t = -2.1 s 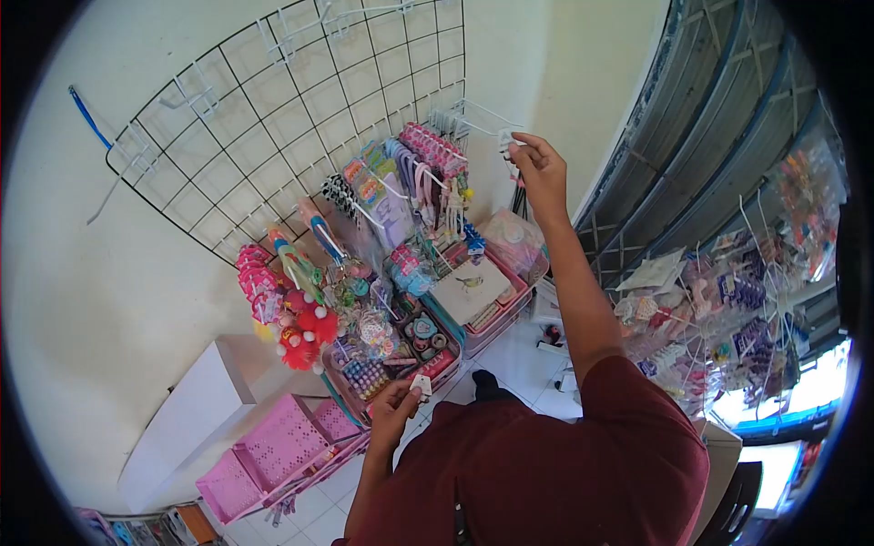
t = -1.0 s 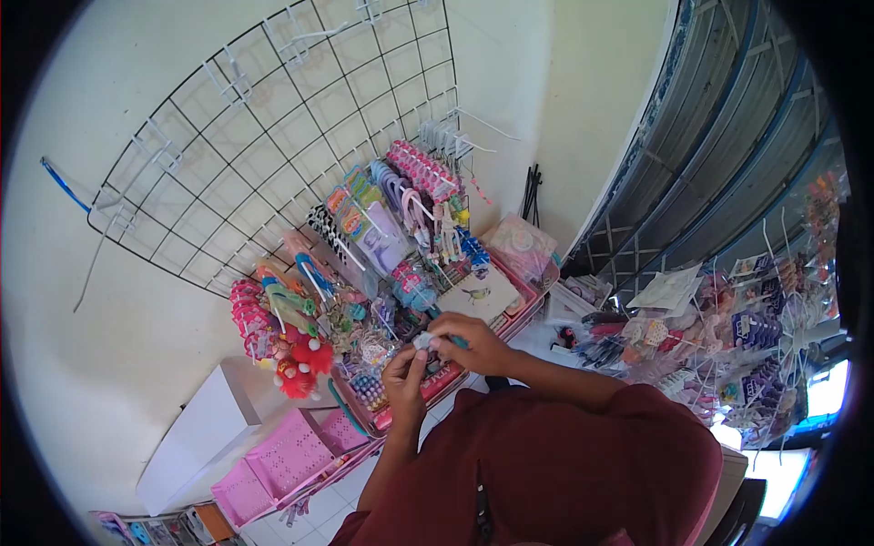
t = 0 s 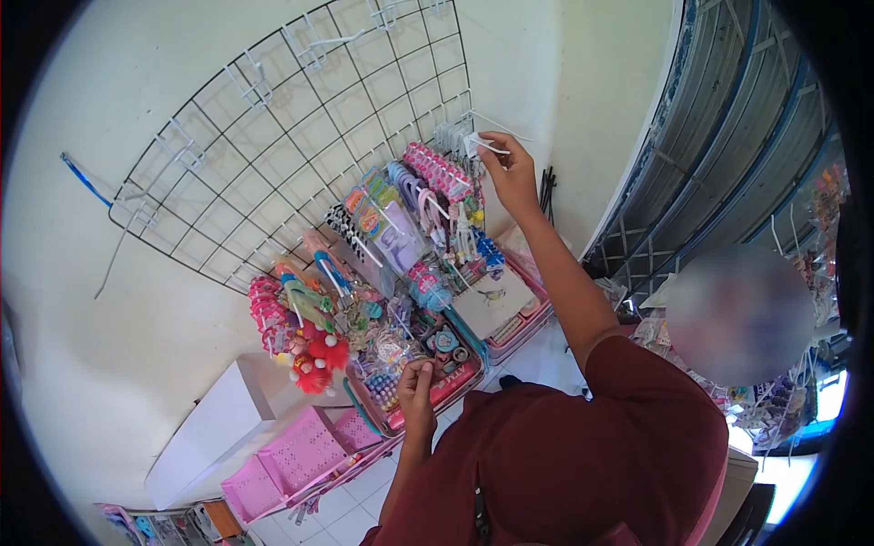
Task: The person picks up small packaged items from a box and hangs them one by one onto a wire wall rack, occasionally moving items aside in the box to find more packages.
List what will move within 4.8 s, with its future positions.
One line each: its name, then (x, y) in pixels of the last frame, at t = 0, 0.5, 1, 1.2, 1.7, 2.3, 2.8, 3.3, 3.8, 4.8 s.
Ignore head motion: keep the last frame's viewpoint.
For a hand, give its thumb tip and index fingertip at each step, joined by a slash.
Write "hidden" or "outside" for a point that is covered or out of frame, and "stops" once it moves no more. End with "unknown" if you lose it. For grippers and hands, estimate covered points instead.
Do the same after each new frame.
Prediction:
white card with purple charm: hidden hidden hidden hidden hidden (733, 461) (724, 482) (726, 488) (644, 486) (413, 413)
white carded charm accessory: hidden hidden hidden hidden hidden hidden hidden (756, 496) (707, 483) (509, 167)
left hand: (425, 366)/(432, 363) (426, 401)/(433, 398) (585, 445)/(590, 438) (642, 483)/(650, 478) (676, 511)/(700, 503) (685, 511)/(702, 502) (723, 490)/(723, 483) (732, 488)/(729, 488) (653, 484)/(650, 482) (405, 411)/(410, 411)
right hand: (481, 151)/(480, 136) (499, 284)/(501, 274) (635, 460)/(637, 456) (668, 518)/(666, 513) (720, 465)/(724, 460) (734, 465)/(734, 464) (727, 491)/(723, 491) (750, 494)/(748, 491) (703, 470)/(694, 467) (515, 173)/(515, 161)

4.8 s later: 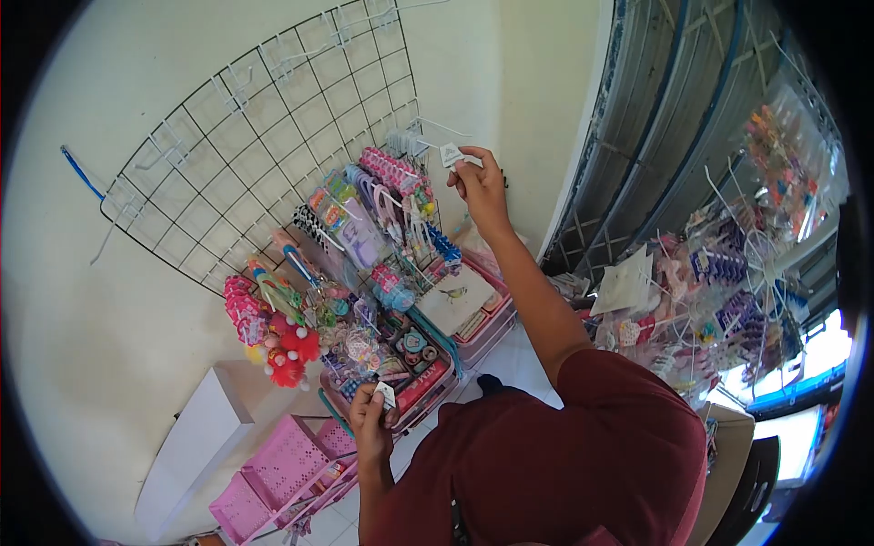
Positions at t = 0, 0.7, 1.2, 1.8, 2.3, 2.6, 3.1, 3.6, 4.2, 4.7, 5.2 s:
white card with purple charm: (385, 396) (389, 335) (457, 157) (432, 151) (422, 146) hidden hidden hidden hidden hidden hidden
white carded charm accessory: (451, 156) (417, 144) hidden hidden hidden hidden hidden hidden hidden hidden hidden
left hand: (376, 392)/(381, 393) (384, 342)/(389, 342) (403, 330)/(402, 323) (402, 336)/(404, 329) (381, 389)/(386, 382) (465, 391)/(473, 386) (638, 474)/(648, 467) (666, 476)/(698, 462) (669, 476)/(697, 463) (669, 477)/(697, 463) (702, 453)/(707, 442)
right hand: (458, 163)/(458, 153) (406, 334)/(399, 323) (463, 155)/(459, 148) (437, 153)/(437, 144) (438, 249)/(441, 240) (501, 425)/(490, 411) (654, 468)/(654, 448) (707, 456)/(712, 449) (702, 445)/(707, 439) (701, 448)/(705, 443) (712, 462)/(713, 455)

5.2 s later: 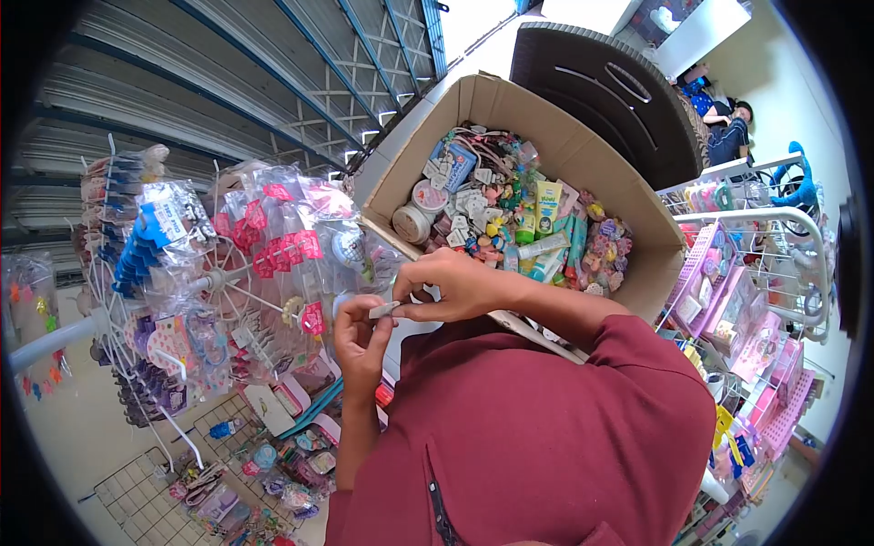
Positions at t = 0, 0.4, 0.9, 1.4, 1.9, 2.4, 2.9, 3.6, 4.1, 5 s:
white card with green charm: (384, 310) (374, 326) (381, 333) (356, 390) (301, 484) (306, 510) (290, 505) (243, 512) (159, 468) hidden
white card with pale green charm: (437, 171) (434, 169) (452, 128) (373, 319) (288, 441) (156, 484) (159, 474) (159, 483) hidden hidden
left hand: (390, 318)/(375, 306) (374, 331)/(361, 326) (373, 335)/(366, 328) (348, 389)/(351, 379) (300, 486)/(297, 482) (305, 512)/(299, 506) (289, 507)/(287, 504) (265, 519)/(265, 518) (276, 515)/(275, 515) (300, 469)/(300, 460)
right hand: (406, 318)/(401, 303) (442, 178)/(433, 167) (463, 127)/(461, 120) (384, 297)/(376, 291) (291, 428)/(291, 427) (155, 474)/(149, 470) (159, 466)/(155, 462) (243, 510)/(240, 507) (158, 467)/(154, 462) (356, 431)/(349, 422)

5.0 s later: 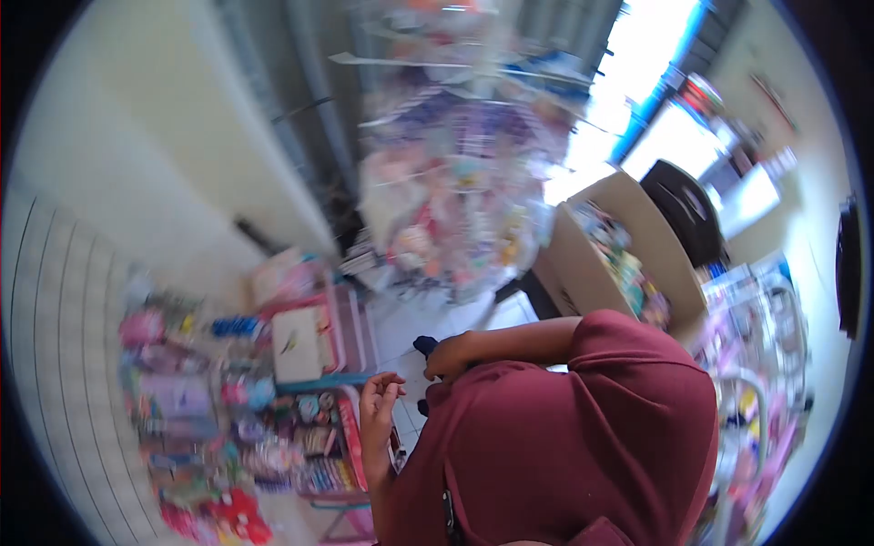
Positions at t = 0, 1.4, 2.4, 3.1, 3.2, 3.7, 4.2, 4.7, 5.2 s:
white card with pink charm: hidden (590, 201) (618, 231) (608, 253) (608, 259) (601, 278) (496, 343) (371, 420) (340, 452)
white card with blue charm: hidden hidden (581, 213) (629, 189) (656, 181) (710, 194) (546, 319) (387, 375) (153, 280)
left hand: (392, 386)/(393, 377) (604, 288)/(610, 257) (623, 236)/(622, 246) (611, 257)/(611, 258) (610, 261)/(610, 261) (600, 281)/(600, 281) (495, 346)/(491, 351) (371, 426)/(373, 423) (341, 459)/(345, 454)
right hand: (441, 387)/(430, 380) (594, 206)/(591, 202) (587, 226)/(581, 221) (625, 192)/(621, 186) (653, 183)/(648, 173) (710, 198)/(708, 181) (546, 328)/(537, 325) (398, 382)/(385, 376) (159, 276)/(152, 263)

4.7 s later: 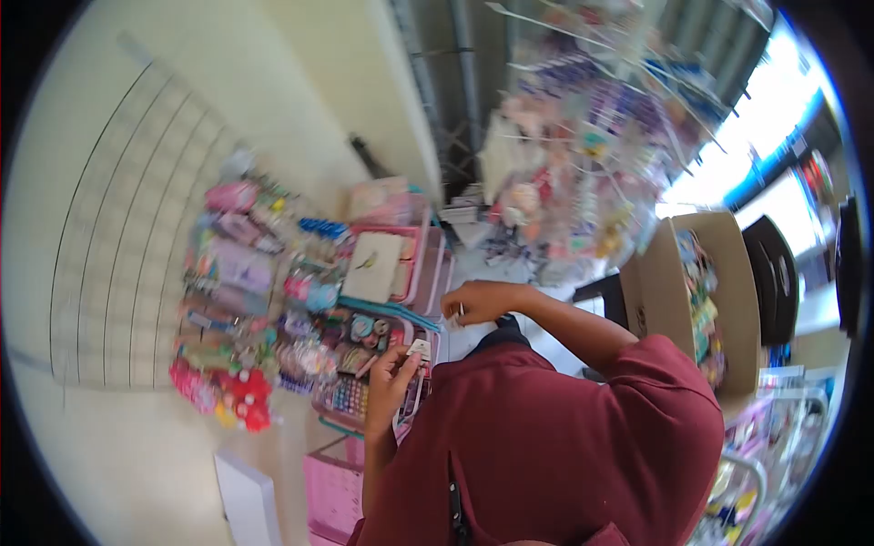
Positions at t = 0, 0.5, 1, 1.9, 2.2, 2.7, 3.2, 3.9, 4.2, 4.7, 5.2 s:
white card with pink charm: (419, 351) (375, 372) (365, 355) (307, 305) (259, 147) (251, 159) hidden hidden hidden hidden hidden
white card with blue charm: (452, 315) (260, 151) (261, 150) (240, 164) hidden hidden hidden hidden hidden hidden hidden
left hand: (416, 357)/(419, 355) (373, 379)/(378, 376) (362, 360)/(367, 357) (332, 347)/(331, 343) (339, 357)/(337, 351) (338, 368)/(335, 363) (367, 368)/(366, 361) (590, 321)/(592, 310) (689, 301)/(705, 280) (675, 293)/(684, 285) (667, 292)/(678, 286)
right hand: (459, 326)/(449, 317) (269, 148)/(264, 137) (270, 145)/(267, 139) (313, 302)/(312, 304) (262, 146)/(259, 137) (254, 158)/(253, 149) (326, 233)/(318, 215) (682, 289)/(686, 279) (689, 334)/(689, 324) (691, 329)/(679, 326) (687, 330)/(677, 327)

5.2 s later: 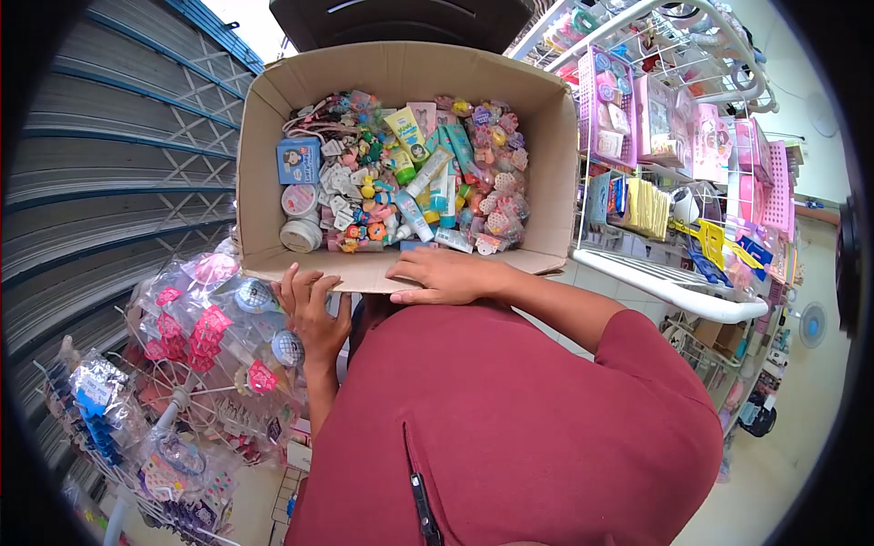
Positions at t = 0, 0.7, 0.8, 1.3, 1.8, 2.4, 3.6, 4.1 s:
packet of pale pink flower accessories: (488, 243) (488, 243) (486, 242) (473, 215) (454, 200) (475, 210) hidden hidden
packet of pink hair accessories: hidden hidden hidden hidden hidden (484, 161) (331, 249) (315, 305)
packet of pastel flower accessories: hidden hidden hidden hidden hidden hidden (486, 147) (479, 128)
left hand: (341, 295)/(335, 281) (342, 289)/(336, 276) (342, 288)/(337, 275) (341, 285)/(335, 272) (343, 283)/(337, 271) (343, 288)/(336, 273) (333, 263)/(304, 242) (320, 299)/(325, 297)
right hand: (400, 303)/(395, 278) (477, 216)/(473, 209) (491, 235)/(486, 229) (482, 202)/(485, 202) (458, 184)/(446, 183) (485, 156)/(478, 149) (345, 245)/(344, 232) (480, 137)/(484, 122)

